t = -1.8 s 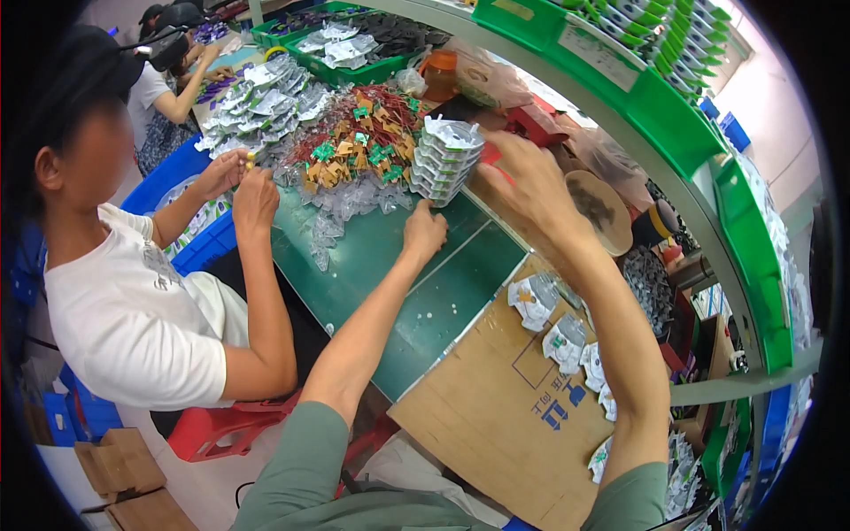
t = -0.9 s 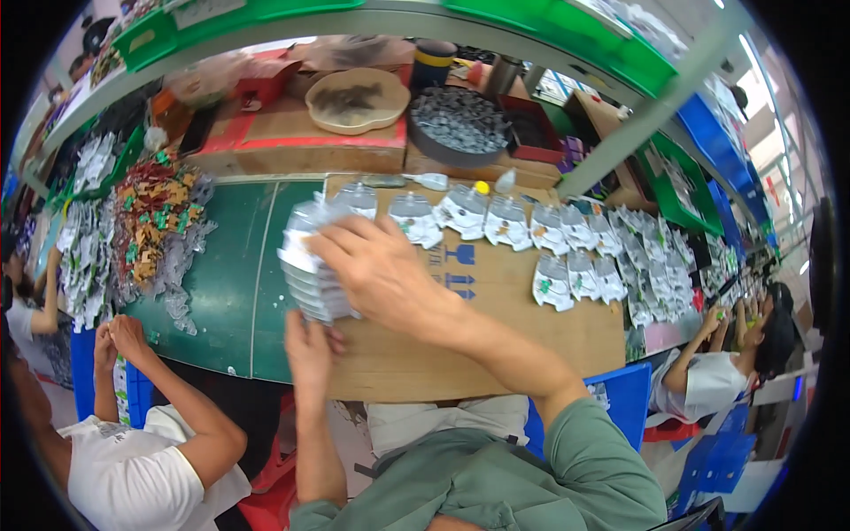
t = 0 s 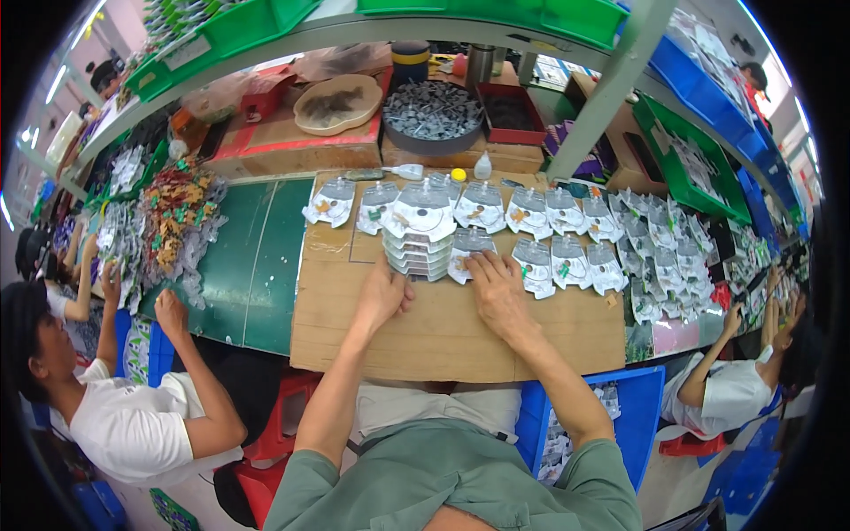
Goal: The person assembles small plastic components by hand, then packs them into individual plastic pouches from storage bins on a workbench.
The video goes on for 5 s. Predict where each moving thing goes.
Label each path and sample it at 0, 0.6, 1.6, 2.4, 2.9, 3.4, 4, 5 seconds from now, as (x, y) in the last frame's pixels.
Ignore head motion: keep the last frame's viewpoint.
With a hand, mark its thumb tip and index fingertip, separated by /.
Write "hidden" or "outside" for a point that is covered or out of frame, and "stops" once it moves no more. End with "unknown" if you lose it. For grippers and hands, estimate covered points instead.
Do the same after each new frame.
white plastic shell with orange board: (421, 212) (384, 225) (315, 254) stops
white plastic shell with orange board: hidden (429, 216) (361, 260) stops
white plastic shell with orange board: hidden hidden (412, 226) (580, 313) (605, 315) (611, 322) stops
white plastic shell with green board: hidden hidden hidden (409, 237) (554, 322) (571, 318) stops
white plastic shell with green board: hidden hidden hidden hidden (406, 243) (419, 251) (529, 328) hidden
left hand: (398, 272)/(399, 257) (349, 250)/(355, 239) (295, 266)/(294, 255) (375, 250)/(377, 243) (530, 334)/(529, 327) (413, 326)/(414, 316) (414, 342)/(417, 330) outside/(239, 5)
right hand: (481, 281)/(472, 259) (461, 233)/(469, 217) (404, 252)/(412, 235) (605, 326)/(604, 316) (622, 336)/(624, 329) (450, 265)/(457, 250) (555, 340)/(559, 327) outside

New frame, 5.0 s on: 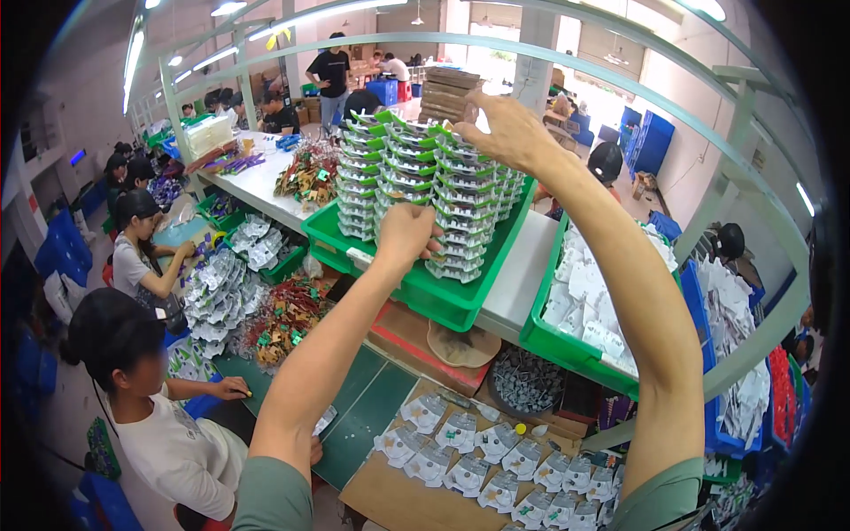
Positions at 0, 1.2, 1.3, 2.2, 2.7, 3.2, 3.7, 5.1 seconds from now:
white plastic shell with green board: (465, 143) (439, 390) (436, 412) (422, 505) (419, 503) (416, 501) stops
white plastic shell with green board: hidden hidden hidden (383, 456) (383, 460) (477, 508) (487, 518) (489, 525)
white plastic shell with orange board: hidden hidden hidden hidden hidden (426, 506) (452, 509) hidden
white plastic shell with orange board: hidden hidden hidden hidden hidden (378, 480) (378, 480) (462, 516)
stack of white and green plastic shells: (461, 219) (445, 400) (432, 439) (380, 474) (378, 484) stops
left hand: (432, 209)/(435, 225) (402, 424)/(402, 424) (396, 466)/(395, 466) (356, 487)/(358, 480) (351, 480)/(358, 475) (399, 512)/(400, 500) (434, 516)/(429, 503) (350, 470)/(353, 463)
right hand: (461, 122)/(472, 102) (469, 428)/(461, 393) (452, 467)/(450, 449) (434, 523)/(430, 513) (395, 500)/(407, 486) outside/(493, 523) outside/(507, 528) (479, 530)/(486, 518)

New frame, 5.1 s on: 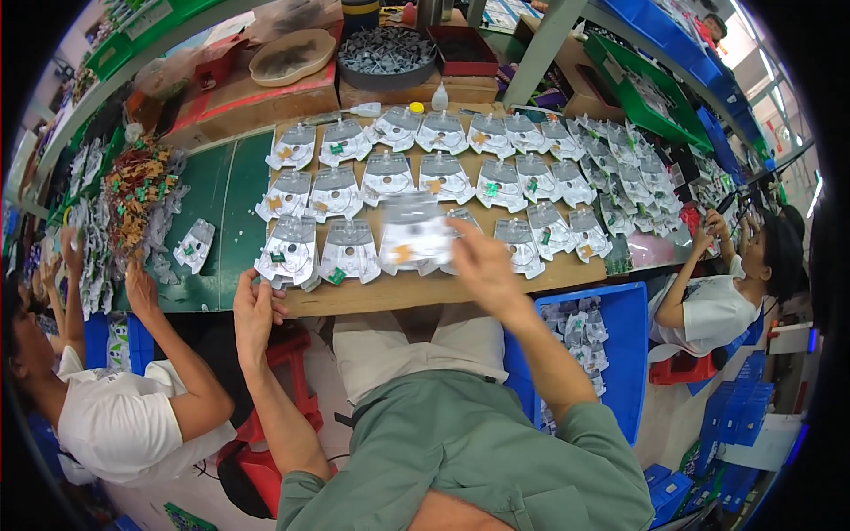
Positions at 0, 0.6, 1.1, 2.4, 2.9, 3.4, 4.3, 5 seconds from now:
white plastic shell with orange board: (417, 232) (460, 236) stops
white plastic shell with green board: (288, 250) (392, 237) (409, 241) stops
handful of small grey plastic parts: hidden hidden hidden (397, 52) (421, 48) (390, 151) (406, 263) (423, 314)
left hand: (263, 278)/(265, 270) (367, 265)/(358, 258) (374, 274)/(366, 258) (418, 294)/(420, 280) (421, 280)/(432, 268) (374, 140)/(405, 135) (399, 253)/(416, 257) (437, 305)/(446, 303)
right hand: (456, 244)/(451, 222) (477, 259)/(479, 245) (447, 253)/(450, 235) (391, 62)/(389, 53) (414, 39)/(413, 43) (399, 137)/(394, 137) (483, 205)/(478, 196) (424, 253)/(417, 243)

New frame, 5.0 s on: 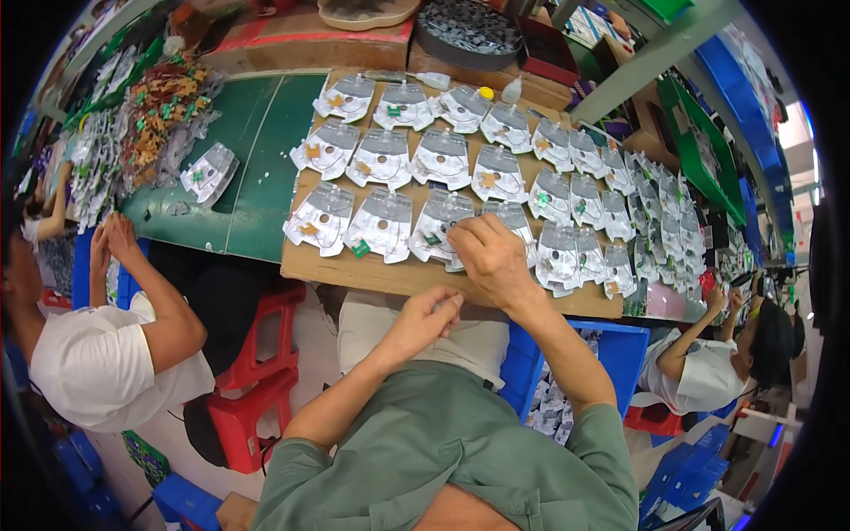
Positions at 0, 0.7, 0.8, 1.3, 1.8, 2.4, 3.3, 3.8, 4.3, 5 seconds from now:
handful of small grey plastic parts: (441, 305) (458, 304) (476, 308) hidden hidden (527, 309) (518, 313) (523, 318) hidden hidden
left hand: (459, 301)/(466, 300) (470, 304)/(475, 308) (488, 312)/(491, 319) (509, 305)/(510, 281) (505, 298)/(496, 291) (531, 308)/(531, 303) (534, 289)/(542, 314) (536, 315)/(543, 304) (550, 333)/(553, 297) (554, 264)/(562, 241)
right hand: (462, 246)/(458, 234) (482, 288)/(483, 280) (500, 303)/(500, 300) (513, 241)/(521, 240) (521, 242)/(529, 233) (541, 297)/(529, 294) (570, 288)/(573, 282) (560, 264)/(565, 262) (556, 332)/(551, 328) (626, 275)/(628, 277)

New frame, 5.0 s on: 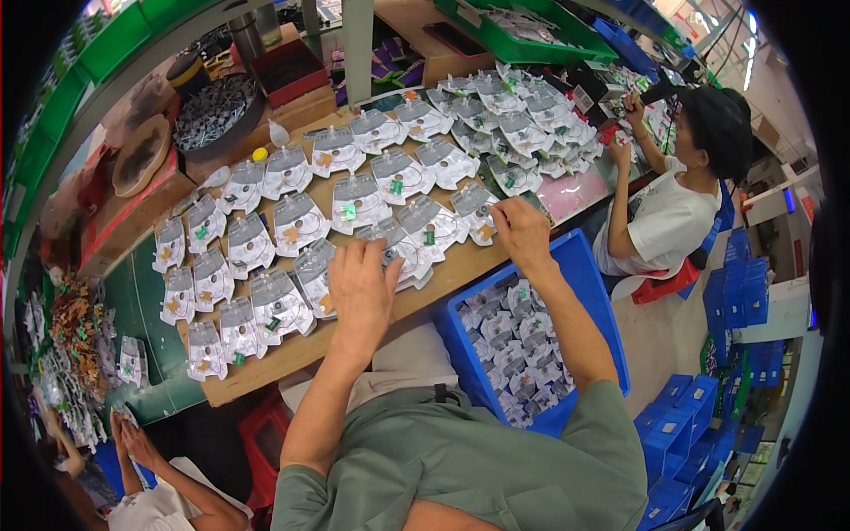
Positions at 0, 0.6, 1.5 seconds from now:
left hand: (396, 264)/(384, 240) (397, 260)/(392, 253) (355, 378)/(360, 359)
right hand: (496, 209)/(501, 209) (488, 212)/(495, 206) (280, 67)/(285, 54)

